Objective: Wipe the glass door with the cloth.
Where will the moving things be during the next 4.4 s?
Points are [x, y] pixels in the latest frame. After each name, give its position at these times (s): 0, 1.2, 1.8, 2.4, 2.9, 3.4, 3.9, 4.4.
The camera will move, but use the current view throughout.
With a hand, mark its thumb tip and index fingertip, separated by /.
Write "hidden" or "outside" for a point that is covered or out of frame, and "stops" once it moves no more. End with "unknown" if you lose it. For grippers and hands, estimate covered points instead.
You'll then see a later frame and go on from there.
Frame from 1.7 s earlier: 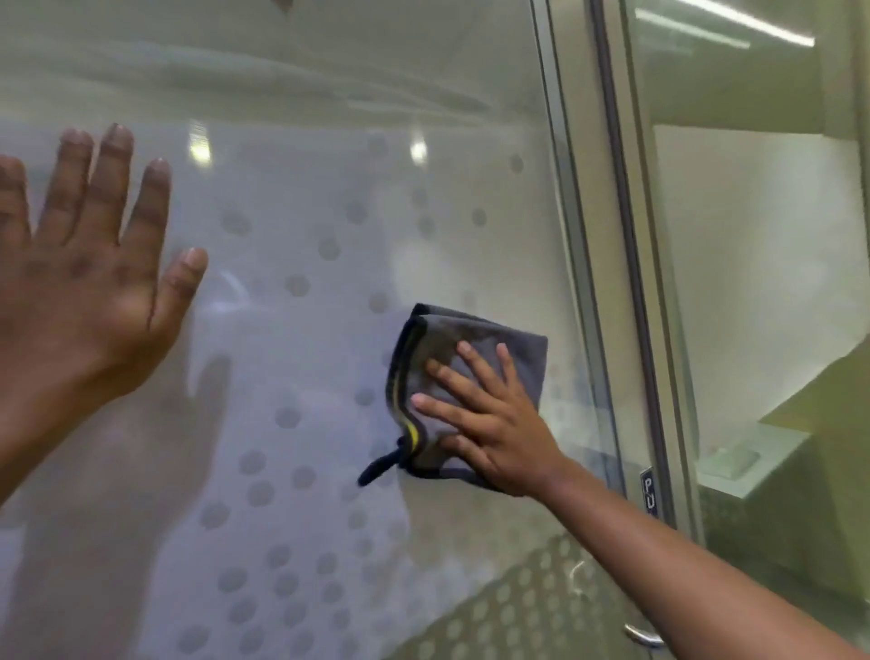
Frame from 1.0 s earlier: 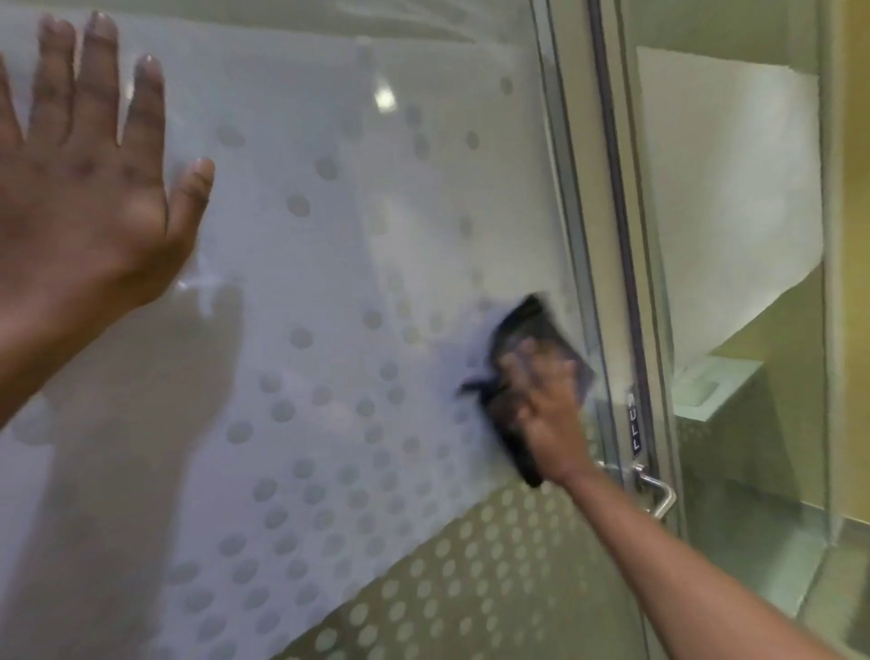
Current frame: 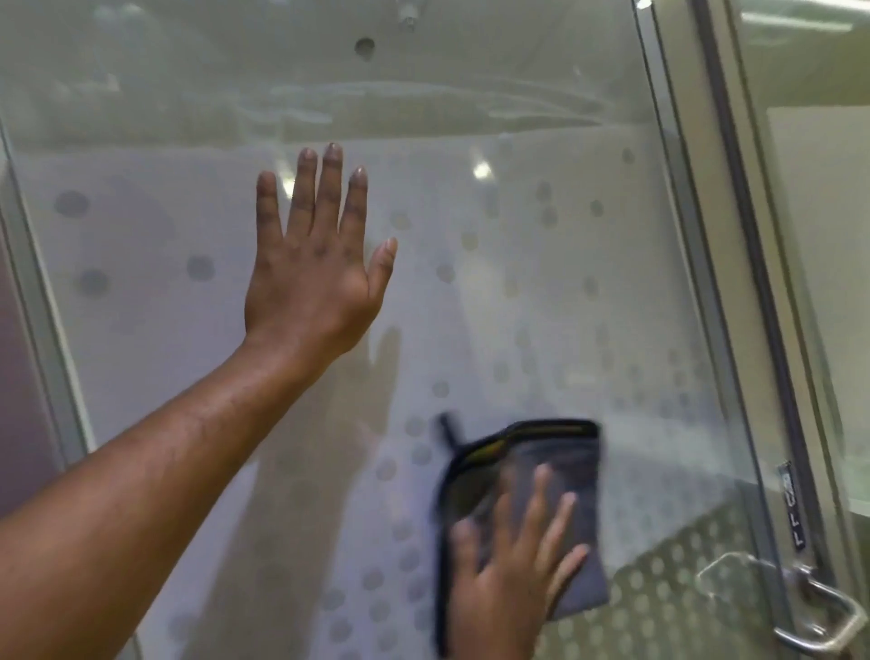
gray cloth with black trim: [522, 524] [485, 383] [579, 231] [528, 160] [387, 340] [275, 257] [245, 293] [200, 334]
left hand: [386, 237]/[350, 159] [380, 234]/[351, 160] [379, 233]/[350, 163] [308, 249]/[273, 168] [132, 344]/[69, 265] [61, 337]/[14, 258] [36, 385]/outside outside
right hand: [481, 503]/[533, 476] [425, 385]/[462, 322] [528, 218]/[550, 177] [471, 168]/[465, 116] [351, 411]/[308, 337] [213, 330]/[183, 239] [211, 365]/[169, 258] [158, 394]/[112, 308]

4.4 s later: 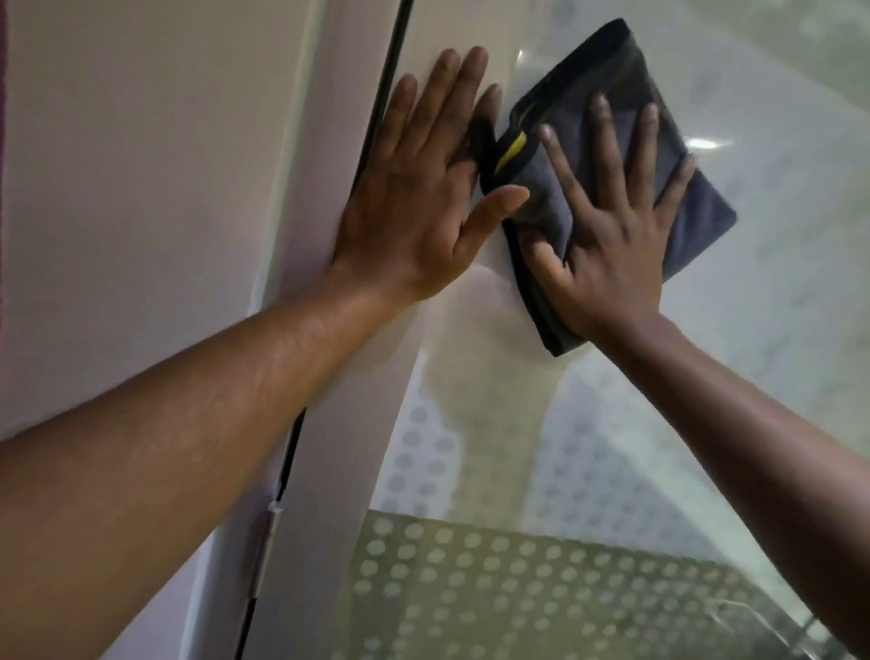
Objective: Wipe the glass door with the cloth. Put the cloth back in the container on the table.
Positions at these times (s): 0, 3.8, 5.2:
gray cloth with black trim: [605, 191] outside outside
left hand: [523, 178]/[492, 72] outside outside
right hand: [529, 218]/[552, 126] outside outside

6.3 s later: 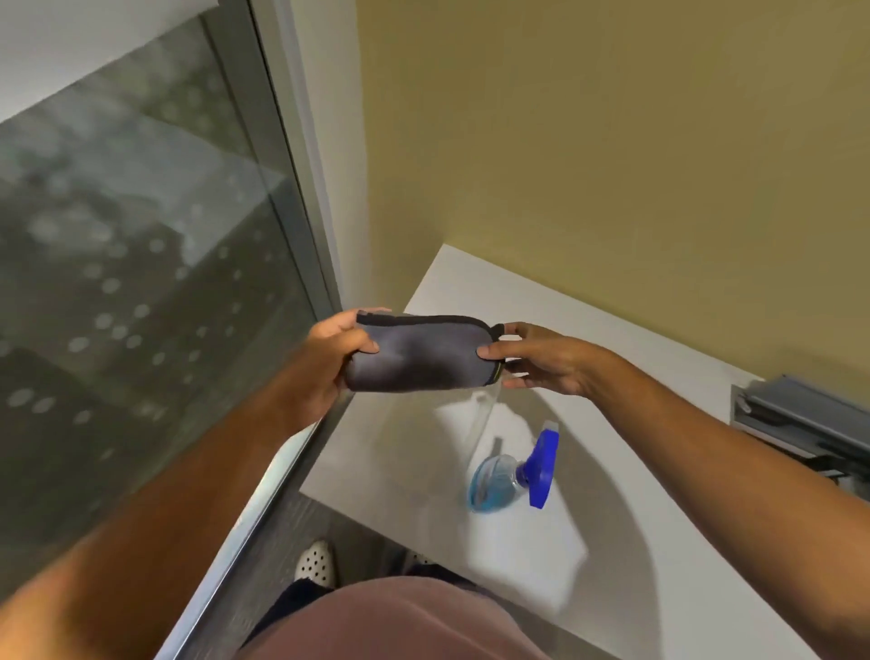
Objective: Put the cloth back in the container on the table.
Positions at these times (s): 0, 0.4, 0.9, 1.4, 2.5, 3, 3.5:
gray cloth with black trim: [423, 352] [449, 359] [451, 367] [455, 366] [442, 373] stops
spray bottle with blue nozzle: [513, 478] [513, 478] [513, 478] [513, 478] [529, 474] [444, 421] [418, 428]
left hand: [373, 351]/[397, 322] [414, 336]/[427, 311] [418, 351]/[411, 334] [415, 333]/[404, 330] [371, 420]/[363, 417] stops
right hand: [476, 357]/[486, 342] [457, 391]/[430, 325] [459, 379]/[449, 348] [541, 434]/[502, 415] [516, 508]/[521, 460] [421, 446]/[447, 415] [404, 444]/[429, 415]

